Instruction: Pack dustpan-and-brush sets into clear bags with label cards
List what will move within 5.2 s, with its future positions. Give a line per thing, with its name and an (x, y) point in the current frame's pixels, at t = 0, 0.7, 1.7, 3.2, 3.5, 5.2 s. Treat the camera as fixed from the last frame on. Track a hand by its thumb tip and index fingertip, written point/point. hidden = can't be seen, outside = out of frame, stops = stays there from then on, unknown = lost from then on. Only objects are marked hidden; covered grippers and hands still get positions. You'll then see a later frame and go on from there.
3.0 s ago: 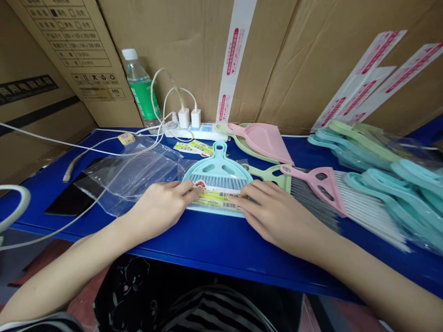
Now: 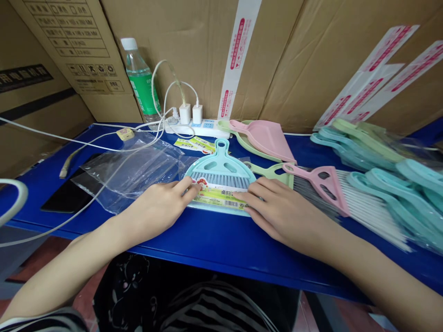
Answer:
left hand: (181, 198)/(197, 189) (180, 197)/(197, 189) (180, 198)/(202, 191) (186, 183)/(182, 189) (179, 187)/(181, 189) (192, 193)/(196, 198)
right hand: (245, 204)/(235, 201) (246, 205)/(236, 201) (242, 205)/(225, 196) (259, 198)/(257, 209) (260, 193)/(252, 188) unknown

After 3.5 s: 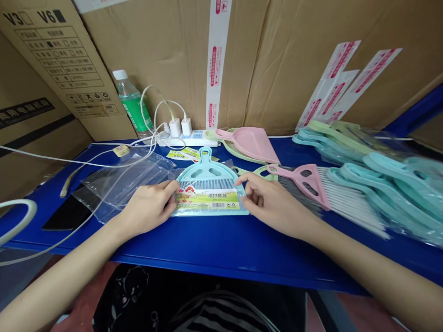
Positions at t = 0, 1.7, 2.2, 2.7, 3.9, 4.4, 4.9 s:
bagged blue dustpan-and-brush set: (208, 185) hidden hidden (364, 134) stops
pink dustpan: (253, 144) (253, 144) (253, 144) (253, 144) (256, 141) (255, 135) (213, 162)
pink brush with white bristles: (321, 187) (321, 187) (321, 187) (321, 187) (325, 200) (315, 204) (309, 215)
left hand: (171, 196)/(173, 199) (181, 201)/(186, 206) (183, 201)/(187, 206) (184, 203)/(187, 208) (243, 152)/(244, 154) (246, 145)/(246, 147) (190, 175)/(198, 180)

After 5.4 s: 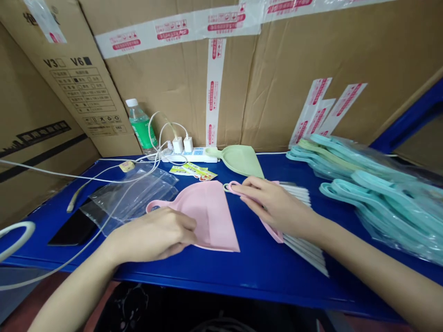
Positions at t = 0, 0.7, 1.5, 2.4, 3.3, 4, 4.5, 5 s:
pink dustpan: (212, 200) (199, 228) (206, 226) (217, 234) (226, 235) stops
pink brush with white bristles: (283, 224) (216, 221) (210, 215) (210, 225) (220, 228) stops
green brush with gray bristles: (272, 205) (272, 205) (272, 212) (296, 207) stops
right hand: (243, 195)/(229, 198) (180, 211)/(175, 213) (249, 205)/(238, 190) (234, 239)/(219, 197) (223, 258)/(206, 209) (224, 254)/(207, 204) (223, 250)/(207, 206) (223, 246)/(209, 205)

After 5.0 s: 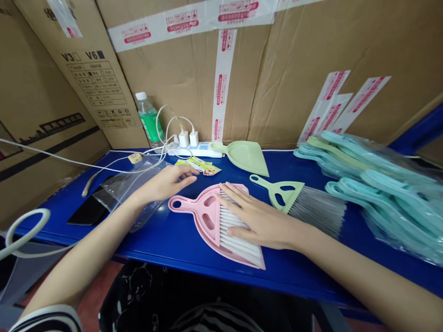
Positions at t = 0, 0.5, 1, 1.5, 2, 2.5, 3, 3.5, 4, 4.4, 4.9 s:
pink dustpan: (223, 224) (223, 224) (223, 224) (223, 224) (215, 206) (219, 195) (221, 200) stops
pink brush with white bristles: (219, 219) (219, 219) (219, 219) (219, 219) (221, 204) (221, 193) stops
yellow-green label card: (205, 166) (210, 173) (217, 181) (243, 219) (243, 220) (241, 205) (238, 197) (238, 197) (236, 200) stops
clear plastic bag: hidden hidden hidden hidden hidden hidden hidden hidden hidden (159, 184) (138, 178)
left hand: (196, 178)/(200, 176) (213, 171)/(212, 172) (223, 192)/(223, 194) (242, 251)/(241, 246) (244, 259)/(241, 252) (238, 232)/(235, 232) (236, 222)/(236, 226) (237, 225)/(235, 227) (170, 171)/(169, 172) (168, 187)/(160, 183) (168, 185)/(170, 182)
right hand: (223, 234)/(212, 196) (221, 231)/(214, 193) (258, 188)/(246, 190) (238, 212)/(226, 197) (237, 207)/(228, 194) (235, 209)/(224, 186) (233, 211)/(221, 189) (232, 209)/(222, 188) (240, 196)/(235, 173) (242, 194)/(233, 178) (239, 193)/(230, 175)

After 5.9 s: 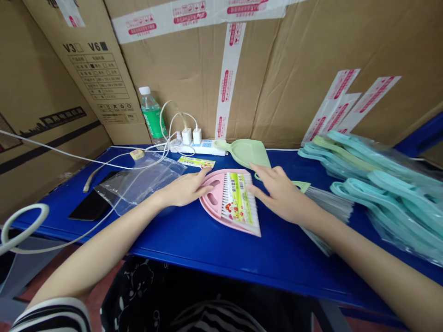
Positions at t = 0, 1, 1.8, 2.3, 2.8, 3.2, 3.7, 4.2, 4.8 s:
pink dustpan: (226, 198) (238, 181) (236, 184) (231, 185) (231, 188) (231, 187) (233, 188) (233, 188) (231, 183)
pink brush with white bristles: (224, 195) (233, 180) (230, 181) (227, 183) (227, 186) (226, 187) (229, 186) (228, 186) (228, 183)
yellow-green label card: (238, 198) (251, 177) (249, 178) (245, 181) (247, 184) (244, 187) (244, 186) (242, 186) (248, 183)
clear plastic bag: (156, 177) (160, 187) (175, 190) (187, 197) (188, 195) (187, 195) (189, 196) (189, 197) (194, 192)
left hand: (213, 186)/(214, 169) (175, 180)/(164, 178) (180, 175)/(183, 180) (204, 173)/(201, 179) (170, 171)/(170, 173) (163, 178)/(170, 175) (171, 173)/(179, 172) (170, 173)/(178, 171) (178, 178)/(185, 175)
right hand: (244, 183)/(242, 165) (252, 177)/(243, 157) (250, 179)/(244, 163) (245, 179)/(240, 161) (246, 188)/(238, 164) (242, 186)/(248, 161) (244, 184)/(248, 162) (241, 187)/(237, 170) (245, 186)/(239, 166)

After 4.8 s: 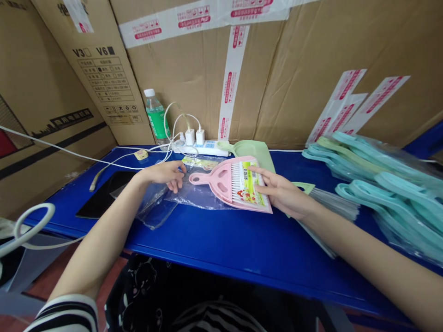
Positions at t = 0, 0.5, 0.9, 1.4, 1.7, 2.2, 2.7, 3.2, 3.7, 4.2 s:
pink dustpan: (235, 184) (232, 187) (231, 186) (207, 187) (200, 186) (206, 190) (216, 200) (212, 203) stops
pink brush with white bristles: (231, 183) (227, 185) (226, 184) (206, 185) (199, 184) (204, 188) (211, 195) (206, 196) stops
yellow-green label card: (251, 184) (246, 188) (241, 187) (221, 188) (214, 187) (219, 193) (222, 207) (211, 209) stops
clear plastic bag: (197, 192) (199, 196) (199, 195) (211, 190) (208, 188) (212, 195) (218, 209) (212, 213) stops
stack of clear plastic bags: (151, 205) (151, 205) (151, 205) (151, 205) (151, 205) (151, 205) (151, 205) (151, 205) (156, 198) (153, 191)
left hand: (182, 178)/(188, 175) (193, 181)/(190, 181) (190, 180)/(189, 182) (170, 172)/(172, 173) (165, 172)/(166, 173) (172, 170)/(183, 173) (183, 170)/(197, 171) (185, 166)/(196, 162) (179, 183)/(185, 175) (171, 175)/(183, 174)
right hand: (248, 187)/(242, 167) (246, 188)/(241, 168) (245, 181)/(241, 166) (241, 192)/(234, 172) (240, 201)/(226, 198) (243, 207)/(227, 208) (247, 200)/(231, 201) (239, 217)/(221, 206) (218, 259)/(206, 215) (220, 265)/(207, 221)

